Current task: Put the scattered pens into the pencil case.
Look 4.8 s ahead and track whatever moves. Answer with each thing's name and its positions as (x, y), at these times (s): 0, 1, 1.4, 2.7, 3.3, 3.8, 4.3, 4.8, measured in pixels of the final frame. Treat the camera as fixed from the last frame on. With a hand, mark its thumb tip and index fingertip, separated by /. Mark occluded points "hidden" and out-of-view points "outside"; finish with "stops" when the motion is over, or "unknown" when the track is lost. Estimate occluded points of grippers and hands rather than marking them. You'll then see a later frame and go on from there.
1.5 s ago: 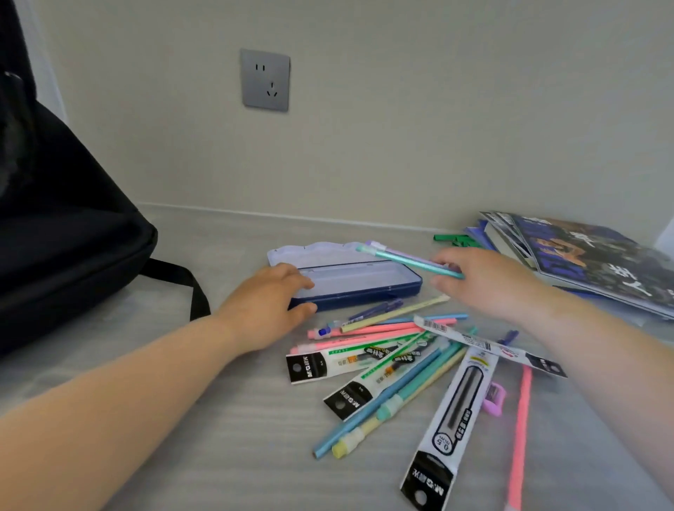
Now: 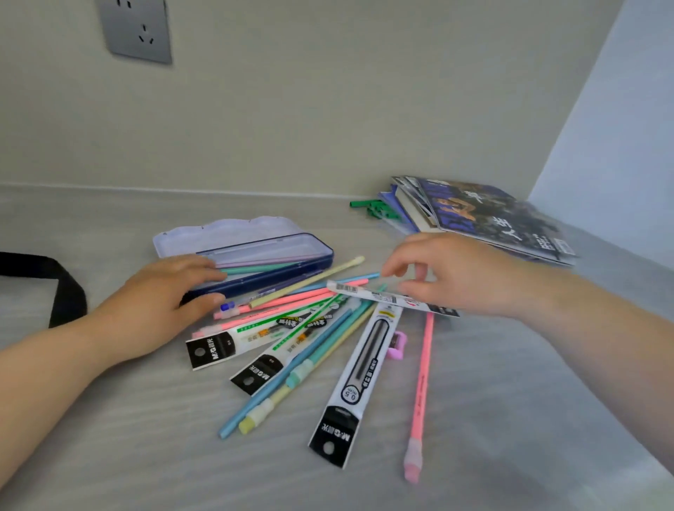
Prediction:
blue tin pencil case: (258, 263) (245, 267) (239, 267) (252, 261) (252, 261) (215, 269) (230, 267) (228, 271)
pink pencil: (422, 390) (377, 286) (313, 275) (359, 210) (254, 231) (248, 252) (240, 262) (233, 271)
pale yellow pencil: (307, 281) (307, 281) (277, 291) (271, 205) (204, 235) (206, 263) (228, 264) (228, 264)
left hand: (223, 291)/(228, 269) (179, 271)/(189, 254) (184, 275)/(188, 260) (200, 239)/(215, 241) (178, 258)/(158, 217) (190, 277)/(184, 244) (184, 264)/(173, 229) (183, 267)/(173, 231)
right hand: (389, 284)/(373, 275) (380, 283)/(371, 292) (295, 281)/(283, 275) (323, 195)/(324, 182) (226, 239)/(249, 252) (225, 272)/(234, 271) (238, 273)/(235, 264) (233, 270)/(228, 259)

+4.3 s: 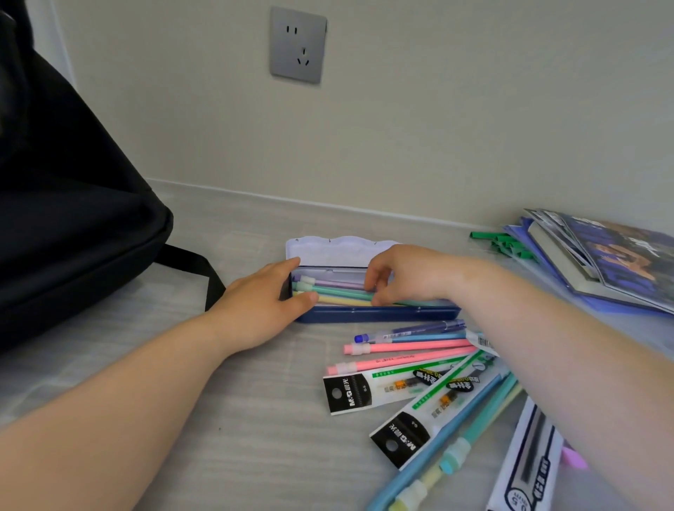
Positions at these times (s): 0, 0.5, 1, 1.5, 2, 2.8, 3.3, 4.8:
blue tin pencil case: (363, 297) (357, 299) (374, 298) (370, 298) (369, 296) (378, 300) stops
pink pencil: (369, 290) (357, 298) (372, 298) (372, 298) (372, 298) (372, 298) (372, 298) hidden
pair of pink pencils: (405, 353) (405, 353) (405, 353) (407, 357) (417, 345) (426, 229) (378, 259) (395, 305)
left hand: (317, 285)/(308, 246) (314, 287)/(306, 247) (312, 289)/(304, 249) (307, 288)/(307, 257) (305, 287)/(308, 254) (323, 255)/(330, 228) (345, 262)/(358, 252) (363, 275)/(374, 266)
right hand: (364, 301)/(359, 290) (357, 296)/(351, 283) (389, 290)/(386, 282) (423, 357)/(414, 350) (423, 352)/(426, 350) (415, 226)/(418, 225) (416, 254)/(410, 259) (458, 340)/(455, 338)

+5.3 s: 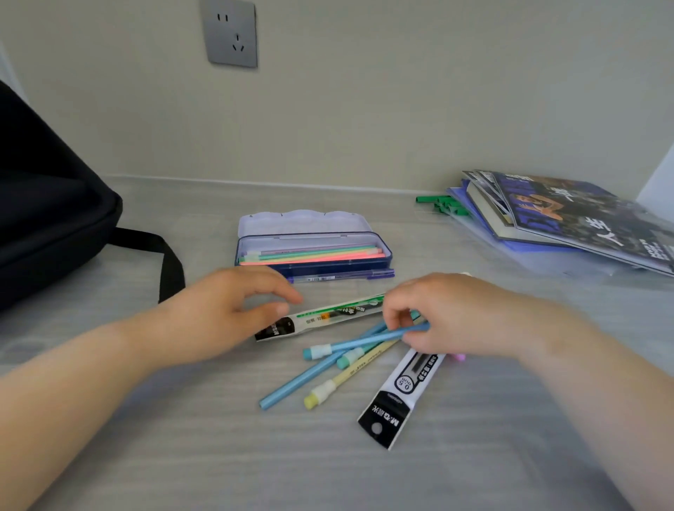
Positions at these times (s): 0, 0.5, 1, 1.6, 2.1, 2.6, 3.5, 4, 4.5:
bunch of blue, green and yellow pencils: (374, 348) (375, 352) (374, 242) (409, 213) (309, 238) (312, 247) (311, 253) (316, 249) (309, 252)
pink pencil sharpener: (458, 357) (478, 383) (500, 412) hidden hidden hidden hidden hidden hidden
left hand: (291, 301)/(310, 305) (283, 305)/(300, 288) (264, 278)/(288, 276) (360, 251)/(347, 198) (281, 231)/(298, 220) (295, 242)/(303, 232) (257, 247)/(266, 232) (267, 236)/(275, 231) (257, 244)/(257, 241)
right hand: (397, 332)/(393, 337) (390, 343)/(365, 334) (370, 258)/(372, 255) (373, 198)/(371, 212) (370, 224)/(384, 210) (367, 247)/(353, 224) (374, 240)/(358, 226) (373, 240)/(360, 225) (346, 268)/(349, 272)

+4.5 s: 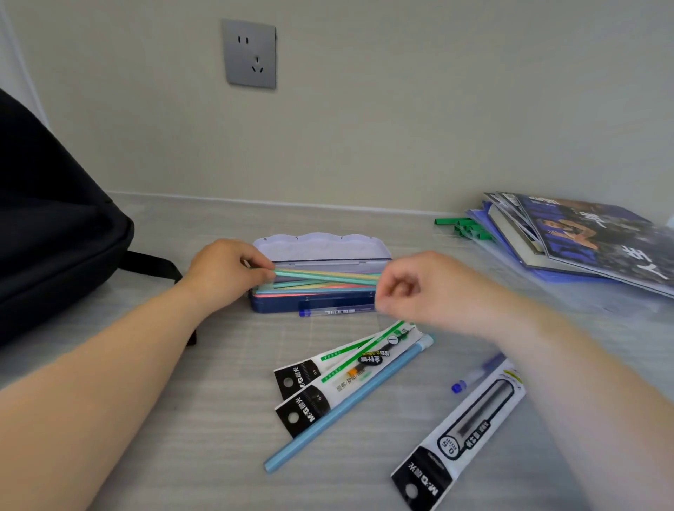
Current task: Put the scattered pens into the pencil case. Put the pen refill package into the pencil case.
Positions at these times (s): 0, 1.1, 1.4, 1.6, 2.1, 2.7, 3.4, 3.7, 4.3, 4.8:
blue tin pencil case: (324, 286) (324, 286) (324, 286) (324, 286) (324, 286) (324, 286) (335, 285) (335, 284) (330, 287) (308, 284)
light blue pencil: (350, 402) (387, 214) (342, 250) (338, 260) (354, 241) (320, 259) (328, 264) (313, 277) stops
clear blue gel pen: (481, 372) (481, 372) (481, 372) (481, 372) (481, 372) (481, 372) (481, 372) (481, 372) (470, 373) (338, 322)
left hand: (272, 271)/(273, 267) (257, 249)/(276, 245) (260, 241)/(278, 243) (276, 250)/(287, 260) (269, 255)/(282, 276) (261, 247)/(277, 251) (314, 292)/(308, 253) (313, 303)/(308, 258) (310, 309)/(300, 263) (279, 290)/(274, 255)
right hand: (371, 304)/(375, 311) (397, 212)/(404, 204) (356, 242)/(357, 242) (388, 235)/(395, 226) (398, 249)/(386, 245) (365, 258)/(355, 256) (390, 264)/(375, 265) (402, 256)/(388, 251) (466, 357)/(449, 358) (349, 309)/(332, 306)

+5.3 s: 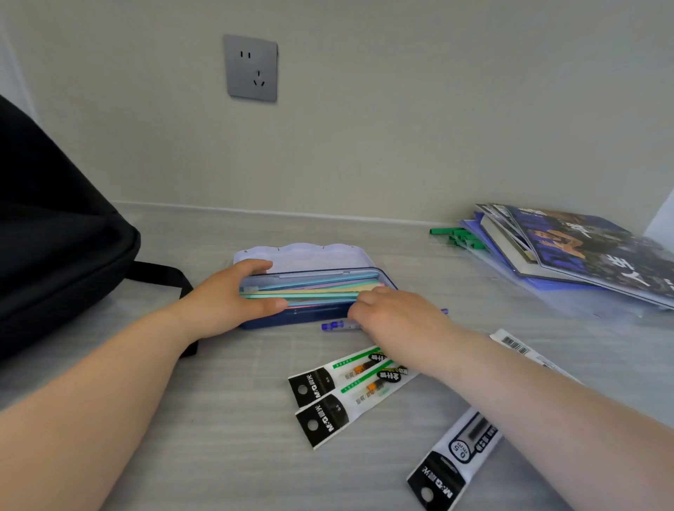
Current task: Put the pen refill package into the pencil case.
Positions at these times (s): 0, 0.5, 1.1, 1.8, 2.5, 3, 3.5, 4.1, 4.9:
blue tin pencil case: (314, 295) (298, 299) (309, 297) (321, 300) (326, 308) (316, 313) (300, 318) (332, 315) (358, 332)
clear blue gel pen: (353, 323) (291, 267) (301, 285) (313, 302) (313, 302) (313, 302) hidden hidden hidden
clear blue gel pen: (356, 321) (297, 267) (308, 286) (323, 303) (323, 303) (323, 303) hidden hidden hidden
green-striped refill package: (342, 371) (342, 371) (342, 371) (342, 371) (360, 362) (341, 287) (295, 292) (337, 309) (337, 309)
green-striped refill package: (358, 396) (358, 396) (358, 396) (358, 396) (365, 373) (343, 292) (295, 296) (346, 312) (346, 312)
black and white refill package: (463, 448) (463, 448) (463, 448) (463, 448) (373, 371) (348, 293) (314, 303) (354, 329) (354, 329)
white barcode refill package: (535, 358) (535, 358) (535, 358) (535, 358) (535, 358) (535, 358) (535, 358) (535, 358) (525, 307)
left hand: (285, 300)/(276, 259) (287, 310)/(273, 248) (283, 305)/(280, 274) (294, 313)/(285, 266) (295, 325)/(286, 269) (273, 267)/(286, 274) (280, 270)/(291, 261) (308, 327)/(304, 309) (322, 341)/(322, 283)
right hand: (363, 316)/(345, 310) (311, 260)/(294, 255) (348, 283)/(331, 279) (489, 436)/(429, 392) (378, 370)/(345, 340) (372, 287)/(354, 283) (282, 312)/(288, 285) (508, 338)/(503, 309) (511, 303)/(494, 314)

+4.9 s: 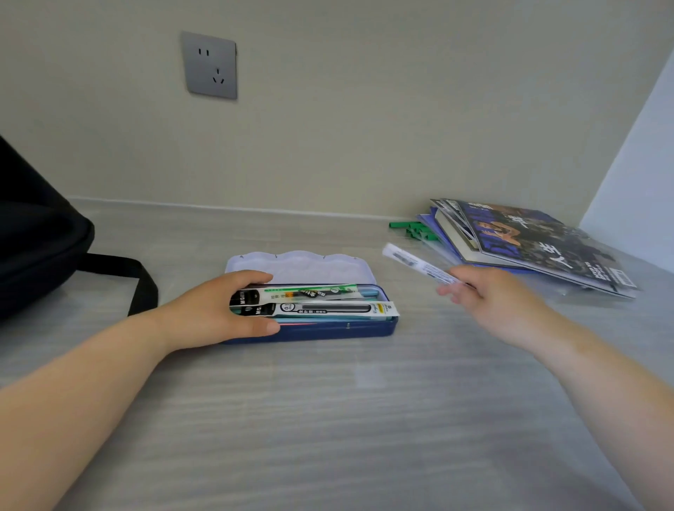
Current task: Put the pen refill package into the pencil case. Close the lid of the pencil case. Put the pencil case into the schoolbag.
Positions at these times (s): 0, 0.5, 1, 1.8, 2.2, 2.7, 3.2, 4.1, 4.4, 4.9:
blue tin pencil case: (311, 312) (288, 313) (308, 312) (307, 309) (309, 309) (300, 310) (309, 308) (294, 310) (297, 295) (192, 187)
white barcode refill package: (442, 277) (299, 292) (320, 295) (314, 293) hidden hidden hidden hidden hidden hidden
left hand: (277, 322)/(279, 270) (264, 282)/(268, 255) (262, 288)/(275, 274) (205, 221)/(220, 224) (261, 266)/(270, 259) (288, 298)/(289, 265) (288, 298)/(290, 268) (124, 324)/(139, 283) outside outside
right hand: (445, 281)/(432, 292) (293, 294)/(289, 284) (359, 303)/(354, 303) (383, 229)/(373, 232) (343, 265)/(333, 270) (306, 296)/(295, 267) (319, 294)/(324, 268) (308, 328)/(282, 279) (308, 298)/(268, 268) (198, 215)/(204, 189)

